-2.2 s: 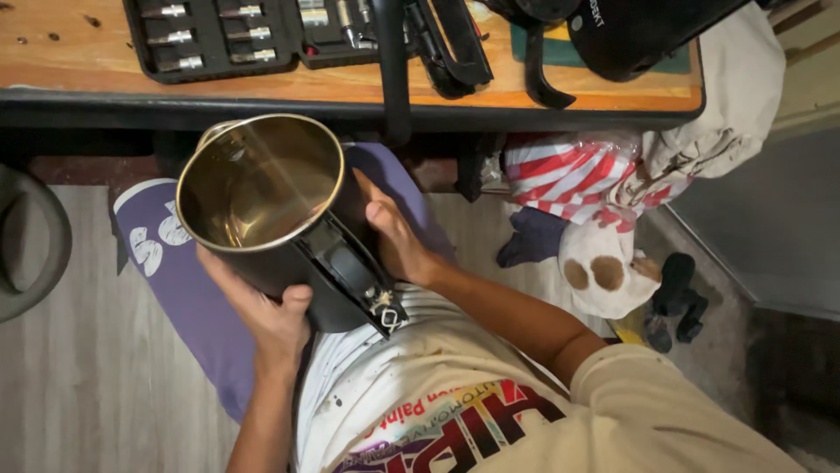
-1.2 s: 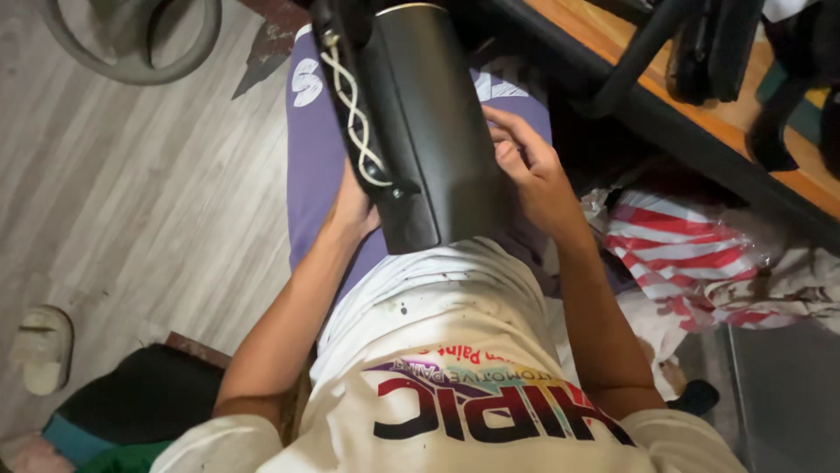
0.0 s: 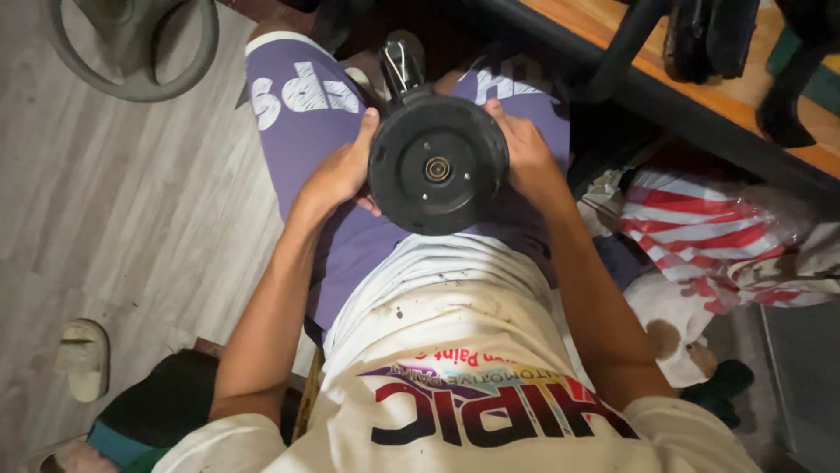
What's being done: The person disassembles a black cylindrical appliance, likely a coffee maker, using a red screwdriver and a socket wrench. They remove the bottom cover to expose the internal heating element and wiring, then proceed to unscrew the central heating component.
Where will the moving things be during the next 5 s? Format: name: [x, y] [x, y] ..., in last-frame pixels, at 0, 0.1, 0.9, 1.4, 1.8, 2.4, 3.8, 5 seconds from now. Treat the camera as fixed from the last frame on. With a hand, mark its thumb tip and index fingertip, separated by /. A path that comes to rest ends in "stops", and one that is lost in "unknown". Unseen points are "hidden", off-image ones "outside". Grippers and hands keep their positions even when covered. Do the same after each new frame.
black cylindrical kettle body: [437, 160] [440, 156] [429, 173] [430, 149] [432, 146] [436, 166] [436, 162] [429, 126]
small silver screw: [425, 196] [428, 189] [418, 202] [416, 179] [420, 176] [425, 193] [426, 189] hidden
left hand: [365, 108]/[394, 172] [367, 108]/[391, 179] [381, 121]/[388, 118] [354, 104]/[380, 98] [362, 125]/[385, 91] [365, 118]/[389, 119] [405, 123]/[388, 109] [421, 155]/[376, 74]
right hand: [495, 102]/[479, 134] [493, 99]/[482, 132] [475, 124]/[468, 126] [499, 112]/[473, 103] [510, 110]/[475, 102] [534, 128]/[524, 114] outside outside

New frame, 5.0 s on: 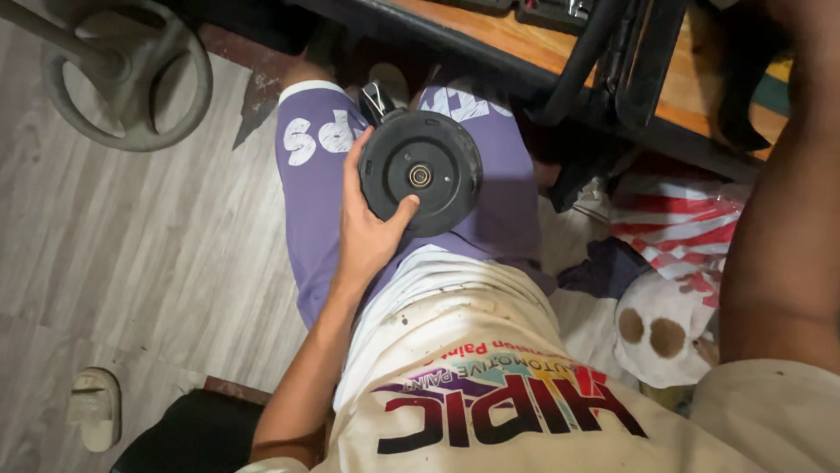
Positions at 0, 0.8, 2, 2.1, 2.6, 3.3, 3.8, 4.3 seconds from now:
black cylindrical kettle body: [420, 173] [402, 182] [407, 172] stops
red-handled screwdriver: hidden [624, 183] [540, 216] [540, 216] [536, 215] [531, 215] [396, 236] [444, 205]
small silver screw: hidden [400, 208] [411, 199] stops
left hand: [414, 200]/[367, 131] [343, 217]/[353, 138] [437, 238]/[352, 141] stops
right hand: [755, 2]/outside [674, 199]/[678, 176] [579, 237]/[581, 196] [579, 233]/[585, 192] [571, 233]/[580, 195] [561, 228]/[571, 193] [393, 265]/[436, 188] [600, 175]/[532, 167]

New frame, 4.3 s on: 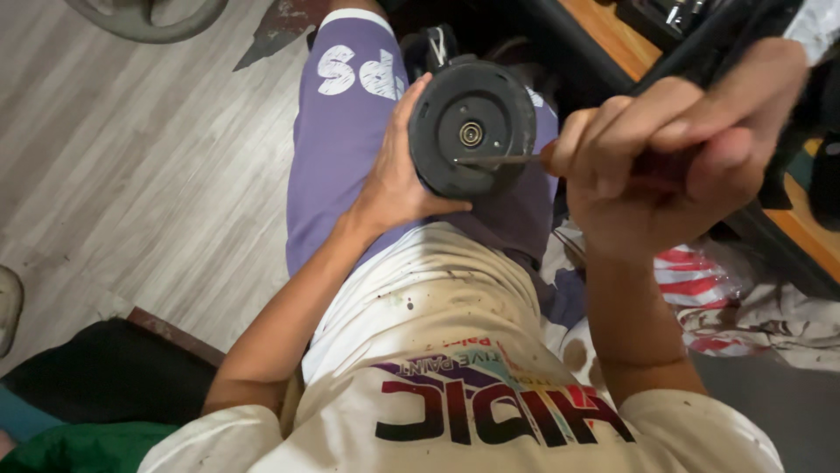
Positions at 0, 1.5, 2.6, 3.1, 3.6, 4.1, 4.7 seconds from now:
black cylindrical kettle body: [471, 130] [526, 153] [584, 228] stops
red-handled screwdriver: [554, 159] [585, 140] [577, 164] [630, 181] [646, 178] [659, 151] [663, 140]
left hand: [468, 208]/[416, 83] [502, 159]/[515, 127] [540, 168]/[550, 120] [620, 181]/[644, 126] [653, 203]/[680, 116] [645, 172]/[667, 93] [627, 165]/[657, 110]
right hand: [761, 155]/[665, 140] [756, 116]/[669, 71] [654, 165]/[699, 136] [672, 174]/[729, 126] [661, 180]/[721, 139] [671, 152]/[721, 127] [668, 133]/[741, 116]

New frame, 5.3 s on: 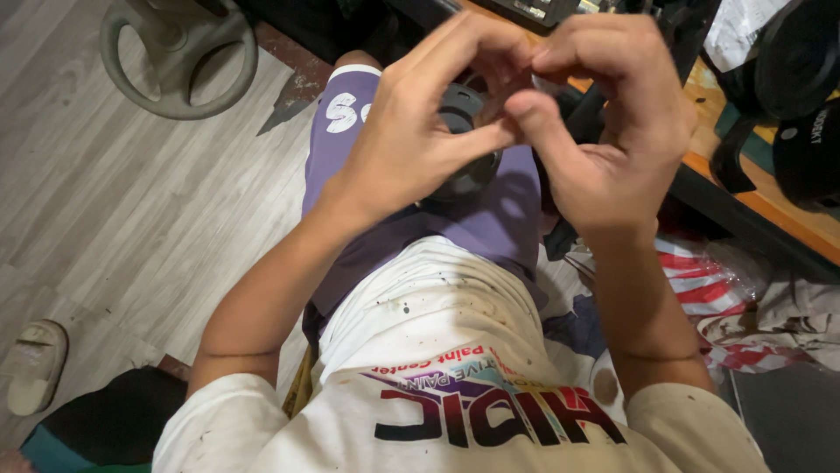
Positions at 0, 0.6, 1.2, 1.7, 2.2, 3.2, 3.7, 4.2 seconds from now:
red-handled screwdriver: [505, 95] [507, 92] [512, 89] [512, 96] [514, 97] [554, 106] [577, 114] [573, 116]
left hand: [522, 124]/[520, 55] [517, 114]/[511, 45] [528, 114]/[503, 32] [531, 130]/[517, 52] [527, 129]/[509, 70] [427, 161]/[435, 143] [437, 165]/[436, 156] [436, 166]/[429, 156]
right hand: [521, 84]/[557, 50] [513, 94]/[577, 41] [520, 83]/[560, 37] [521, 86]/[556, 41] [527, 89]/[553, 42] [620, 84]/[645, 50] [634, 85]/[672, 61] [634, 89]/[669, 61]

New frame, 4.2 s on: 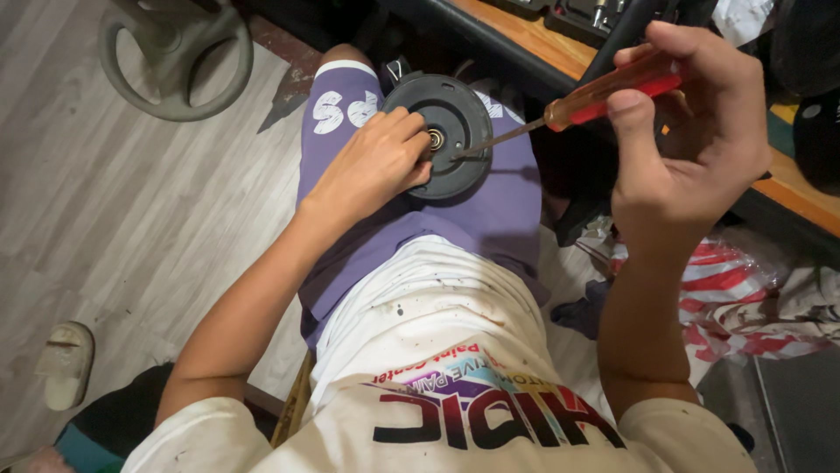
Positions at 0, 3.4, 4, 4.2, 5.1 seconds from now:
black cylindrical kettle body: [437, 135] [456, 145] [456, 145] [456, 145] [402, 140]
red-handled screwdriver: [559, 114] [590, 166] [622, 176] [621, 158] [549, 140]
right hand: [623, 82]/[659, 51] [655, 163]/[700, 134] [694, 185]/[757, 156] [702, 166]/[756, 143] [616, 140]/[663, 116]

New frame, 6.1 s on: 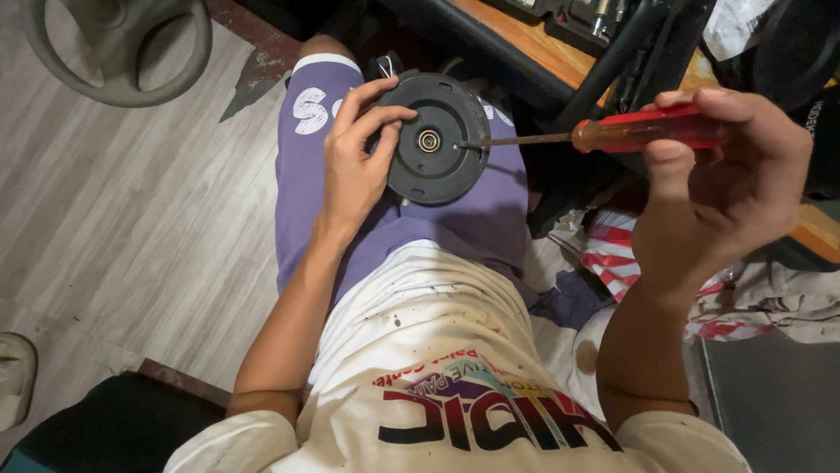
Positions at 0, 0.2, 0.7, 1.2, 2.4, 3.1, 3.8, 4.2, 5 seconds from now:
black cylindrical kettle body: [429, 138] [429, 138] [431, 137] [463, 147] stops
red-handled screwdriver: [588, 137] [584, 138] [578, 137] [564, 111] [578, 92] [582, 85] [599, 85] [592, 86] [600, 79]
left hand: [393, 122]/[410, 112] [392, 123]/[410, 113] [394, 121]/[411, 111] [501, 116]/[522, 80] [567, 118]/[560, 65] [573, 119]/[575, 63] [582, 113]/[605, 53] [591, 119]/[579, 49] [579, 114]/[580, 57]
right hand: [655, 133]/[710, 112] [650, 133]/[705, 115] [639, 130]/[687, 107] [620, 90]/[617, 52] [626, 59]/[644, 13] [642, 65]/[645, 27] [658, 76]/outside [628, 70]/[652, 16] [651, 78]/outside

